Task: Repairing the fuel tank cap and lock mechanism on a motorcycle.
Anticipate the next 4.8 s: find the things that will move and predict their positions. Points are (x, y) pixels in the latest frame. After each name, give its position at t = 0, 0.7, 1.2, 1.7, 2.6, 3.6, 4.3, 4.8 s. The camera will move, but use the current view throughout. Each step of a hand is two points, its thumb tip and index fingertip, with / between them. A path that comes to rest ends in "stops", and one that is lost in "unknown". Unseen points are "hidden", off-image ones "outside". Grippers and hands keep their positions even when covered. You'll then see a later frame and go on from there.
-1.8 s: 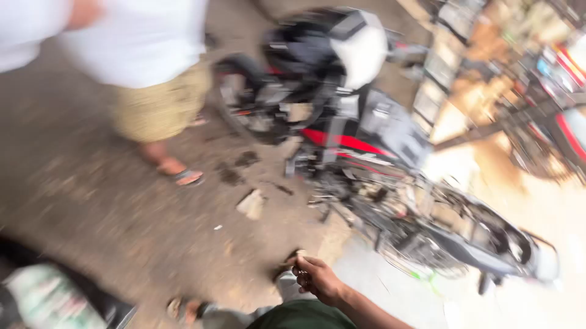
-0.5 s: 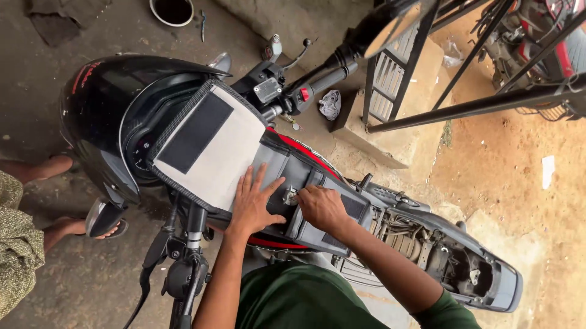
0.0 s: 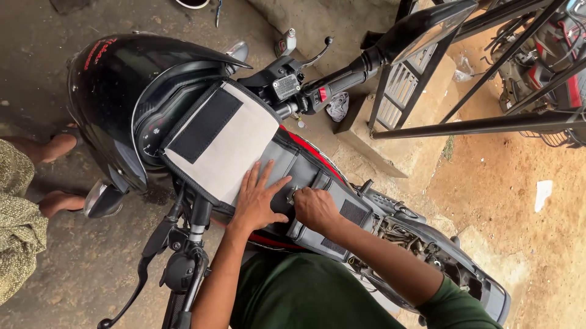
round silver fuel tank cap: (292, 195) (292, 195) (292, 195) (292, 195) (306, 207) (302, 215) (289, 199) (295, 207)
key with round red key tag: (304, 198) (305, 202) (305, 220) stops
left hand: (284, 221)/(289, 176) (284, 224)/(290, 176) (280, 231)/(289, 178) (277, 231)/(285, 174) (280, 203)/(275, 213) (280, 212)/(272, 232) (279, 216)/(268, 218) (281, 225)/(269, 239)
right hand: (300, 200)/(304, 201) (307, 199)/(311, 215) (310, 189)/(320, 188) (292, 185)/(312, 179) (314, 194)/(300, 182) (314, 203)/(307, 200) (308, 192)/(320, 187) (307, 196)/(293, 181)

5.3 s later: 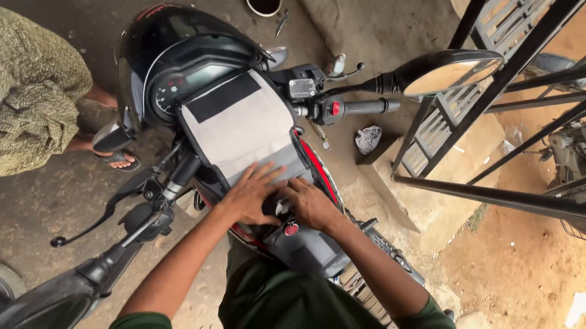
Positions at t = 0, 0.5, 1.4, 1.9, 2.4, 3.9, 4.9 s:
round silver fuel tank cap: (284, 207) (296, 227) (287, 204) (290, 203) stops
left hand: (279, 230)/(289, 183) (282, 232)/(289, 186) (281, 216)/(281, 179) (278, 213)/(282, 176) (274, 211)/(284, 179) (283, 215)/(286, 178) (281, 220)/(287, 179)
right hand: (294, 212)/(282, 200) (312, 227)/(300, 213) (303, 201)/(323, 199) (300, 199)/(318, 195) (297, 179)/(313, 170) (303, 192)/(319, 191) (313, 205)/(297, 195)

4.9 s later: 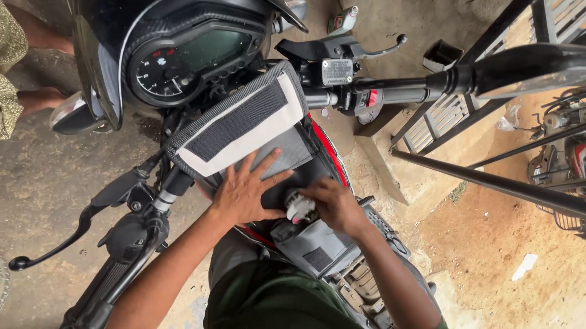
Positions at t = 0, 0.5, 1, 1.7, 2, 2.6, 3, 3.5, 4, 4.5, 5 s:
round silver fuel tank cap: (300, 207) (296, 202) (295, 198) (291, 195) (289, 192) (289, 195) (289, 195) (286, 204) (282, 200) (281, 213) (281, 213)
left hand: (282, 217)/(292, 171) (280, 217)/(294, 175) (284, 209)/(293, 176) (282, 198)/(272, 172) (275, 191)/(210, 194) (274, 192)/(207, 194) (268, 201)/(198, 195) (258, 191)/(230, 160) (265, 185)/(271, 170) (261, 189)/(268, 171) (260, 188)/(267, 169)
right hand: (320, 203)/(303, 193) (305, 190)/(298, 185) (298, 188)/(330, 134) (293, 185)/(330, 135) (294, 186)/(326, 136) (304, 210)/(312, 189) (308, 197)/(309, 189) (291, 201)/(290, 189) (292, 200)/(295, 191) (303, 212)/(304, 191) (309, 208)/(320, 207)

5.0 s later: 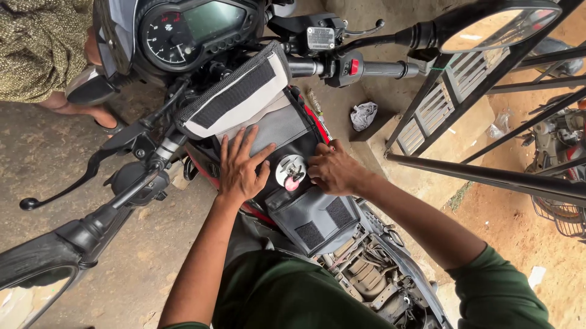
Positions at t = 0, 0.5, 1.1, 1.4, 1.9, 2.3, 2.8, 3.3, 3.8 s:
left hand: (266, 162)/(272, 145) (270, 181)/(266, 168) (278, 190)/(277, 186) (283, 189)/(277, 191) (287, 192)/(282, 193) (284, 190)/(276, 194) (288, 200)/(282, 198) (273, 188)/(269, 187) (265, 179)/(268, 153)
right hand: (312, 183)/(322, 181) (309, 180)/(314, 178) (312, 169)/(317, 169) (307, 171)/(313, 172) (302, 175)/(311, 173) (301, 174)/(304, 166) (296, 185)/(292, 164) (306, 190)/(308, 174) (299, 154)/(312, 126)

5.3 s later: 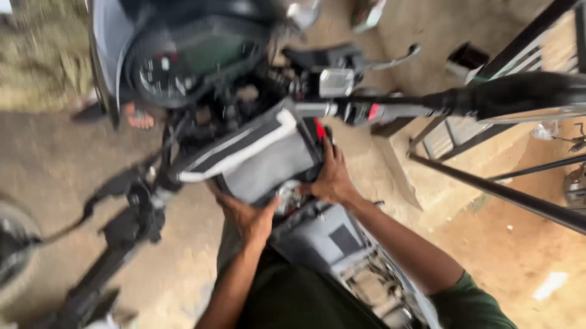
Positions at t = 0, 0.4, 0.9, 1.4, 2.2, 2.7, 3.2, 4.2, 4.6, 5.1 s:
key with round red key tag: (282, 216) (282, 216) (282, 216) (282, 216) (282, 216) (282, 216) (282, 216) (289, 205) (283, 205) (281, 211)
left hand: (280, 200)/(214, 193) (279, 198)/(212, 192) (284, 200)/(215, 192) (286, 203)/(219, 194) (284, 203)/(216, 196) (284, 202)/(216, 195) (263, 199)/(239, 173) (265, 190)/(271, 165) (260, 190)/(266, 164) (263, 209)/(292, 176)
right hand: (296, 194)/(329, 138) (296, 193)/(330, 141) (301, 193)/(325, 167) (298, 194)/(337, 149) (300, 208)/(303, 202) (304, 190)/(332, 164) (287, 205)/(299, 201) (296, 198)/(295, 215) (290, 200)/(297, 211) (270, 211)/(287, 190)

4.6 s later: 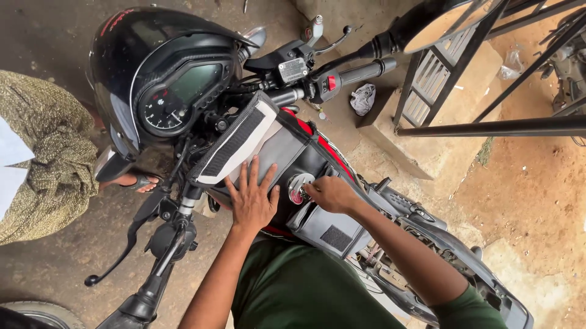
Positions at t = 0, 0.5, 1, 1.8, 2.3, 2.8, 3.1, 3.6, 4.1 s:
round silver fuel tank cap: (300, 187) (300, 188) (325, 202) (328, 208) stops
white pen-like tool: hidden hidden hidden (364, 226) (385, 240) (359, 192) (304, 182) (301, 186) (299, 193)
left hand: (277, 187)/(275, 164) (286, 203)/(299, 166) (290, 205)/(301, 167) (256, 192)/(272, 153) (272, 207)/(281, 166) (296, 209)/(307, 167) (293, 207)/(305, 164) (294, 213)/(306, 170) (292, 215)/(305, 171)
right hand: (305, 187)/(315, 196) (292, 201)/(299, 178) (323, 219)/(336, 204) (366, 237)/(369, 234) (381, 248)/(376, 243) (377, 201)/(369, 190) (326, 175)/(308, 172) (314, 172)/(299, 177) (312, 179)/(297, 185)

